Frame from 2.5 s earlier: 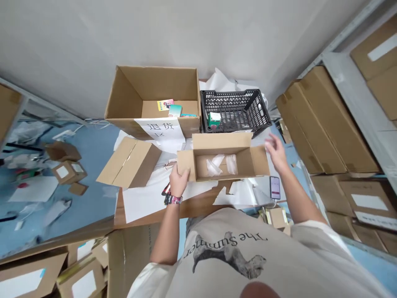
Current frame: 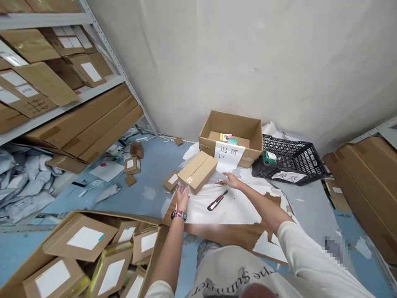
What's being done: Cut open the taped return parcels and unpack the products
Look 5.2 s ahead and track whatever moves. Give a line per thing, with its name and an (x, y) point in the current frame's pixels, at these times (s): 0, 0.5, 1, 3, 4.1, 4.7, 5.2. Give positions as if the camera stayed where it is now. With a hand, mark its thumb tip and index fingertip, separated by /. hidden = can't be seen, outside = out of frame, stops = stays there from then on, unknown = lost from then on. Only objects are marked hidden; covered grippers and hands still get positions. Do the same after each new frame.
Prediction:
taped cardboard parcel: (198, 171) (212, 171) (268, 189) (259, 215) (285, 213) (258, 202) (272, 209)
red and black utility knife: (217, 200) (217, 200) (217, 200) (221, 198) (280, 207) (227, 214) (244, 202)
left hand: (190, 186)/(182, 183) (214, 183)/(204, 171) (242, 191)/(241, 185) (223, 204)/(219, 198) (276, 217)/(273, 214) (225, 205)/(229, 210) (246, 207)/(244, 208)
right hand: (221, 178)/(221, 173) (233, 172)/(227, 174) (299, 198)/(288, 189) (280, 219)/(275, 216) (305, 222)/(294, 220) (280, 222)/(285, 203) (280, 221)/(278, 209)

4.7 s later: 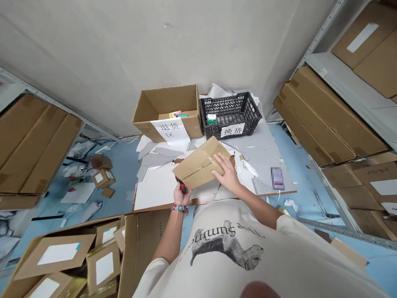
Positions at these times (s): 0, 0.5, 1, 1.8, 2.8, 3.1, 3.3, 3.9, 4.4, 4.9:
taped cardboard parcel: (202, 164) (215, 165) stops
red and black utility knife: (181, 185) (188, 168) (211, 165) (226, 161) (239, 169) (236, 167) (241, 161) (259, 149) (248, 169) (252, 174)
left hand: (180, 178)/(185, 181) (192, 172)/(196, 174) (204, 176)/(193, 164) (202, 173)/(200, 171) (221, 165)/(222, 153) (220, 162)/(222, 153) (220, 161)/(222, 154) (220, 163)/(223, 157) (227, 180)/(227, 167) (226, 178)/(227, 166)
right hand: (213, 172)/(214, 156) (222, 171)/(223, 163) (213, 167)/(211, 165) (228, 161)/(228, 164) (244, 173)/(240, 166) (241, 172)/(236, 165) (244, 165)/(237, 159) (260, 153)/(259, 148) (248, 166)/(243, 167) (249, 173)/(250, 176)

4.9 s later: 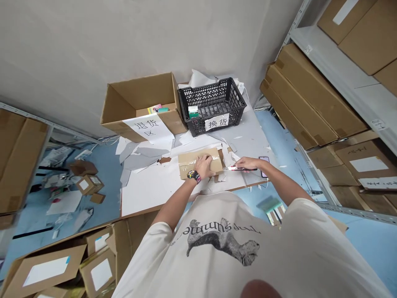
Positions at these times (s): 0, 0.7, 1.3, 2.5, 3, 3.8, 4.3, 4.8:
taped cardboard parcel: (200, 163) (201, 163) (203, 164) (203, 165) (203, 164) (200, 167) (192, 150) (193, 155)
red and black utility knife: (239, 168) (161, 173) (173, 179) (173, 196) (177, 186) (169, 181) stops
left hand: (214, 174)/(213, 162) (163, 173)/(166, 172) (174, 180)/(175, 184) (171, 195)/(174, 202) (175, 193)/(175, 185) (168, 183)/(166, 182) (178, 168)/(174, 160) (176, 180)/(174, 178)
right hand: (236, 168)/(237, 170) (196, 177)/(190, 164) (200, 179)/(193, 168) (197, 165)/(193, 163) (196, 167)/(190, 159) (209, 158)/(209, 152) (217, 157)/(214, 149) unknown

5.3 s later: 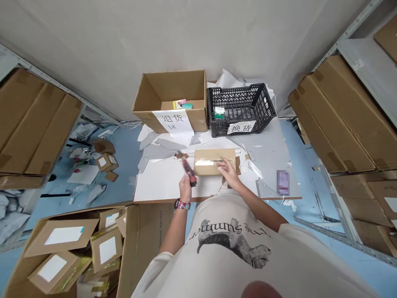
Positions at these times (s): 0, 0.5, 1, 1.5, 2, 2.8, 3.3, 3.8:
taped cardboard parcel: (215, 161) (215, 161) (216, 161) (217, 161) (218, 161) (221, 158) stops
red and black utility knife: (189, 171) (208, 162) (209, 160) (221, 159) (251, 161) (254, 171) (246, 166) (245, 165)
left hand: (184, 173)/(190, 176) (200, 169)/(194, 164) (199, 168)/(198, 167) (199, 168)/(198, 167) (200, 167)/(199, 166) (224, 159)/(225, 147) (225, 154)/(225, 145) (225, 154)/(225, 145)
right hand: (220, 167)/(219, 160) (215, 164)/(206, 158) (216, 161)/(203, 157) (225, 160)/(217, 158) (259, 164)/(246, 159) (257, 175)/(253, 168) (249, 172)/(248, 163) (247, 169)/(245, 160)

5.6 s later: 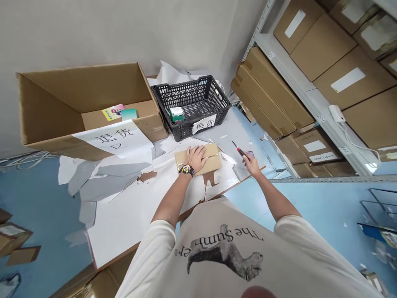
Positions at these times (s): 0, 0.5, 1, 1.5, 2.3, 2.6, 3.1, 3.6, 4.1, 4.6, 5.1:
red and black utility knife: (241, 153) (233, 157) (230, 150) (241, 141) (167, 181) (170, 179) (168, 194) (174, 192) (137, 191) (153, 193) (153, 193)
left hand: (208, 158)/(208, 150) (213, 173)/(210, 161) (211, 175)/(209, 163) (215, 161)/(208, 149) (169, 183)/(169, 175) (173, 179)/(175, 173) (169, 189)/(172, 185) (176, 195)/(176, 185) (145, 196)/(138, 189) (191, 176)/(195, 173) (201, 175)/(201, 175)
right hand: (244, 155)/(241, 152) (235, 156)/(234, 160) (229, 151)/(232, 152) (242, 144)/(238, 147) (199, 179)/(193, 167) (198, 176)/(194, 168) (196, 166)/(194, 164) (195, 164)/(189, 156) (194, 166)/(187, 159) (205, 176)/(201, 162) (210, 181)/(203, 181)

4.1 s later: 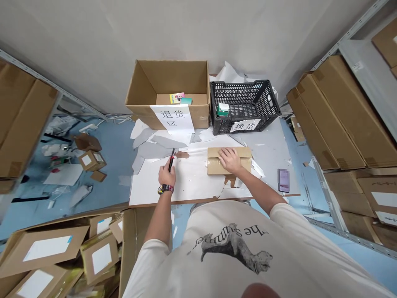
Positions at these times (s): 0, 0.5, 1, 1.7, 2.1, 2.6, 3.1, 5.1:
taped cardboard parcel: (229, 161) (228, 161) (230, 160) (228, 159) (228, 158) (229, 156) (229, 153) (232, 162)
red and black utility knife: (171, 161) (181, 168) stops
mint green product box: hidden hidden hidden hidden hidden (227, 161) (227, 161) (201, 169)
left hand: (174, 168)/(171, 160) (216, 167)/(219, 166) (224, 170)/(224, 171) (214, 160)/(220, 155) (211, 163)/(214, 143) (212, 173)/(212, 150) (213, 170)/(213, 155) (186, 175)/(185, 158)
right hand: (220, 160)/(216, 152) (228, 173)/(228, 159) (230, 179)/(224, 177) (230, 166)/(230, 162) (242, 163)/(245, 146) (239, 151)/(242, 136) (233, 153)/(228, 145) (210, 205)/(205, 201)

